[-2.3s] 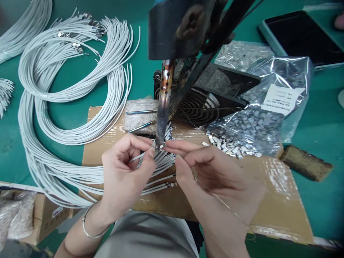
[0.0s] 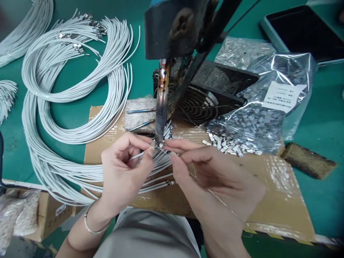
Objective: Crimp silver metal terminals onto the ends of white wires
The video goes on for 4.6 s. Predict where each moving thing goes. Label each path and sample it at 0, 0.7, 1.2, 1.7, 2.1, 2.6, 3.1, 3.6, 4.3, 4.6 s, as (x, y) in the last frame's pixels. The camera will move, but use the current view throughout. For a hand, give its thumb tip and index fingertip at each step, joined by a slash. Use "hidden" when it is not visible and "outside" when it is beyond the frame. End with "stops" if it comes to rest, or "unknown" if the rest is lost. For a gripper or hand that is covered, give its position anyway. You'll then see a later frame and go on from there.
thin solder wire: (213, 193) (213, 193) (212, 193) (210, 193) (209, 192) (209, 192) (209, 192) (206, 192) (277, 194) (272, 202)
white wire: (137, 156) (137, 157) (137, 156) (136, 156) (136, 155) (136, 155) (137, 156) (136, 156) (149, 220) (137, 197)
silver metal terminal: (161, 145) (161, 145) (161, 146) (161, 147) (161, 146) (161, 147) (162, 147) (160, 148) (180, 221) (155, 198)
left hand: (153, 149)/(153, 153) (154, 150)/(153, 154) (154, 150)/(152, 154) (153, 148)/(153, 154) (152, 146)/(152, 152) (154, 149)/(152, 153) (154, 147)/(153, 153) (153, 148)/(152, 153) (171, 217)/(177, 227) (142, 194)/(149, 192)
right hand: (170, 158)/(174, 165) (171, 158)/(174, 163) (171, 157)/(174, 164) (170, 157)/(173, 164) (170, 157)/(173, 164) (171, 157)/(173, 164) (171, 158)/(173, 164) (168, 158)/(170, 164) (329, 182)/(243, 170) (311, 189)/(236, 177)

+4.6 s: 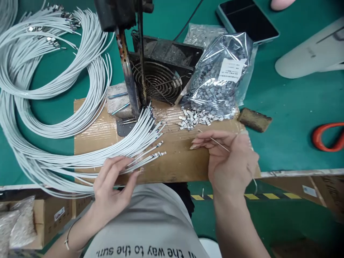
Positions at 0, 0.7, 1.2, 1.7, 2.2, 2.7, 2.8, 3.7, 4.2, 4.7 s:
thin solder wire: (224, 147) (213, 148) (232, 159) (230, 153) (186, 162) (183, 165) (183, 165) (188, 171) (172, 176) (184, 160)
white wire: hidden hidden (135, 178) (130, 165) (125, 163) (126, 166) (126, 166) (130, 168) (123, 165) (125, 158)
silver metal terminal: hidden hidden hidden (186, 129) (147, 152) (145, 155) (145, 156) (147, 157) (140, 153) (146, 150)
left hand: (132, 169)/(136, 163) (125, 170)/(130, 170) (143, 177)/(149, 174) (144, 157)/(145, 159) (142, 154)/(141, 159) (141, 156)/(137, 165) (141, 157)/(137, 165) (142, 160)/(140, 169) (138, 149)/(137, 155) (139, 148)/(138, 153)
right hand: (243, 130)/(201, 137) (223, 133)/(191, 141) (196, 129)/(192, 126) (187, 130)/(190, 131) (150, 152)/(147, 152) (146, 157)/(141, 156) (146, 157)/(141, 156) (147, 158)/(146, 163) (144, 154)/(136, 155) (153, 144)/(150, 146)

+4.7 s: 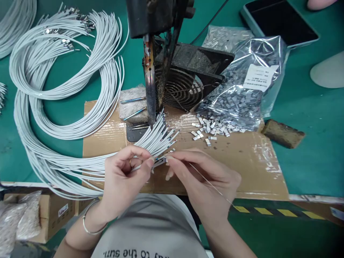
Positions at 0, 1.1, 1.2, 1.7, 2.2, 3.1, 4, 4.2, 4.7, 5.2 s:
thin solder wire: (207, 181) (209, 178) (206, 179) (205, 172) (200, 164) (199, 160) stops
white wire: (137, 168) (138, 166) (138, 165) (132, 152) (132, 144) stops
silver metal terminal: (160, 161) (161, 158) (161, 156) (154, 140) (154, 130) stops
left hand: (151, 158)/(150, 164) (155, 159)/(151, 164) (155, 157)/(151, 162) (151, 143)/(146, 147) (152, 136)/(146, 138) (149, 131)/(146, 135) (149, 132)/(146, 137) stops
right hand: (168, 156)/(166, 159) (164, 152)/(161, 156) (168, 151)/(162, 153) (180, 145)/(180, 159) (166, 140)/(170, 149) (165, 138)/(169, 144) (165, 139)/(167, 145) (165, 139)/(169, 146) (165, 138)/(171, 146) (164, 139)/(167, 145)

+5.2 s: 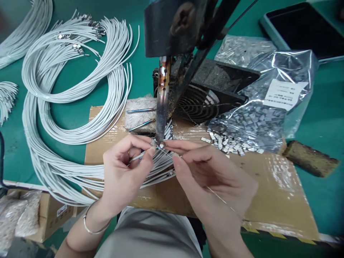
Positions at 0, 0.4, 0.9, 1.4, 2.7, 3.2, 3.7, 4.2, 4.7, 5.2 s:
right hand: (172, 157)/(176, 167) (172, 156)/(176, 166) (173, 156)/(176, 166) (172, 156)/(175, 164) (170, 159)/(173, 164) (171, 158)/(174, 163) (169, 158)/(172, 163) (170, 156)/(172, 163) (170, 156)/(169, 160) (169, 156)/(169, 161)

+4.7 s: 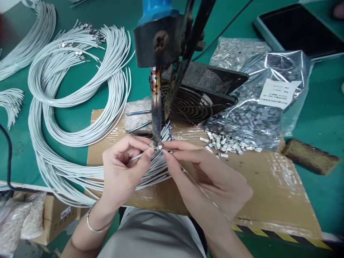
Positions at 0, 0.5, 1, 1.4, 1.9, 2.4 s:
thin solder wire: (201, 188) (201, 191) (200, 190) (200, 192) (207, 203) (210, 204)
white wire: (135, 158) (135, 157) (135, 157) (136, 158) (140, 180) (138, 194)
silver metal terminal: (160, 147) (159, 147) (160, 147) (160, 147) (164, 168) (162, 179)
left hand: (155, 149)/(152, 154) (153, 148)/(152, 153) (154, 148)/(153, 153) (154, 150)/(152, 154) (156, 168)/(154, 176) (155, 181)/(154, 186)
right hand: (168, 156)/(166, 159) (167, 155)/(166, 160) (168, 154)/(164, 160) (168, 155)/(166, 160) (173, 158)/(171, 174) (164, 165)/(174, 188)

